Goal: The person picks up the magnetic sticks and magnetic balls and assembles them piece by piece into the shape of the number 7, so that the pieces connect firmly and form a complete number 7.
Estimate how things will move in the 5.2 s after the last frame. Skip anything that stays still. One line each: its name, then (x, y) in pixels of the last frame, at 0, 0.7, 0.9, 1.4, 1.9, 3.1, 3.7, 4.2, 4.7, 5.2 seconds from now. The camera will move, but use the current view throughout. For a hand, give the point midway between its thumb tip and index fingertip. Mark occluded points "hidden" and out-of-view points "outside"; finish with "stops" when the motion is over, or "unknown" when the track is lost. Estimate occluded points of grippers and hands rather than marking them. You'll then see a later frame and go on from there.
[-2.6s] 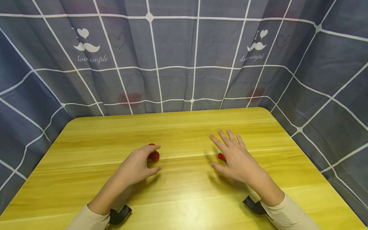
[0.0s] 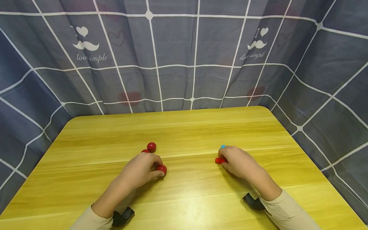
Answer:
red magnetic stick: (221, 161) (218, 163) (217, 163) (214, 165) (207, 167) (188, 171) (178, 172) (173, 173) (173, 174) (168, 173)
right hand: (221, 164) (218, 166) (218, 166) (214, 167) (207, 169) (188, 173) (178, 174) (175, 175) (174, 176) (174, 170)

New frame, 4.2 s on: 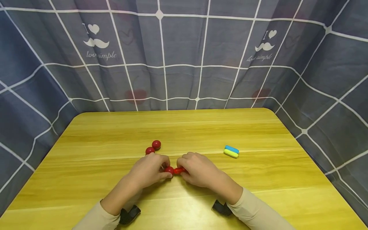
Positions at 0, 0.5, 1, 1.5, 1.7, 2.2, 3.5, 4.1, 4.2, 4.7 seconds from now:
red magnetic ball: (169, 171) (169, 172) (169, 171) (164, 172) (163, 172) (161, 171) (162, 170) (162, 169) stops
red magnetic ball: (156, 145) (156, 145) (156, 145) (156, 145) (156, 145) (156, 145) (177, 152) (187, 159) (189, 161) (189, 165)
left hand: (168, 175) (168, 176) (167, 176) (163, 176) (161, 176) (160, 175) (161, 174) (162, 173) (162, 173) (164, 171)
right hand: (180, 173) (180, 174) (180, 168) (177, 159) (174, 156) (164, 148) (172, 155) (185, 163) (186, 164) (186, 170)

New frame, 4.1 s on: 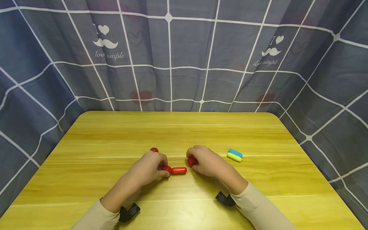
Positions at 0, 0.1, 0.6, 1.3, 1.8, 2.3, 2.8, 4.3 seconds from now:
red magnetic ball: (191, 161) (193, 162) (193, 167) stops
yellow-green magnetic stick: (234, 157) (234, 157) (234, 157) (234, 157) (234, 157) (234, 157) (229, 162) (208, 176)
right hand: (189, 165) (190, 166) (190, 172) (191, 172) (216, 156) (233, 158) (229, 164) (210, 179)

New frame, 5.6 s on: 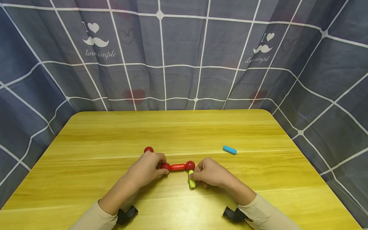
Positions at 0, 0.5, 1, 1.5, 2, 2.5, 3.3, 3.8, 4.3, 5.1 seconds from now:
blue magnetic stick: (229, 150) (229, 150) (229, 150) (229, 150) (229, 150) (229, 149) (224, 157) (216, 163) (208, 170) (201, 183)
right hand: (191, 182) (190, 182) (194, 178) (210, 159) (221, 148) (226, 148) (219, 157) (212, 165) (206, 174) (202, 188)

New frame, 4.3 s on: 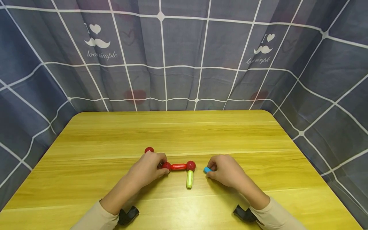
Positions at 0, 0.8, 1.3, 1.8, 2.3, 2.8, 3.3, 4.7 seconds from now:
blue magnetic stick: (208, 171) (201, 183) (199, 193) (194, 198) (191, 201) (189, 206) (189, 203) (190, 199)
right hand: (206, 175) (202, 189) (197, 200) (192, 203) (186, 207) (183, 214) (193, 194) (189, 204)

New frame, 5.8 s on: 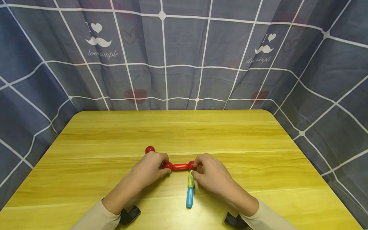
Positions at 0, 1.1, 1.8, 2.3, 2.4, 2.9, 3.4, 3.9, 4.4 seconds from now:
red magnetic ball: (168, 167) (174, 159) (174, 159) (174, 159) (174, 159) (174, 159) (174, 159) (174, 158) (173, 154)
red magnetic ball: (192, 165) (196, 159) (197, 156) (197, 157) (197, 157) (197, 157) (197, 157) (196, 156) (196, 153)
red magnetic ball: (150, 150) (150, 151) (152, 157) (157, 161) (158, 162) (162, 165) (163, 168) (167, 172) (175, 183)
red magnetic stick: (180, 167) (185, 161) (185, 158) (185, 158) (185, 158) (185, 158) (185, 158) (185, 157) (184, 154)
yellow-green magnetic stick: (191, 179) (195, 171) (197, 168) (198, 167) (198, 167) (198, 167) (198, 167) (197, 163) (197, 160)
blue magnetic stick: (190, 197) (194, 188) (195, 185) (195, 186) (195, 186) (195, 186) (195, 186) (195, 187) (194, 182)
left hand: (168, 171) (152, 151) (152, 158) (157, 164) (158, 165) (162, 170) (163, 173) (167, 177) (175, 188)
right hand: (192, 173) (191, 160) (193, 158) (192, 173) (191, 176) (192, 184) (190, 189) (190, 189) (189, 184)

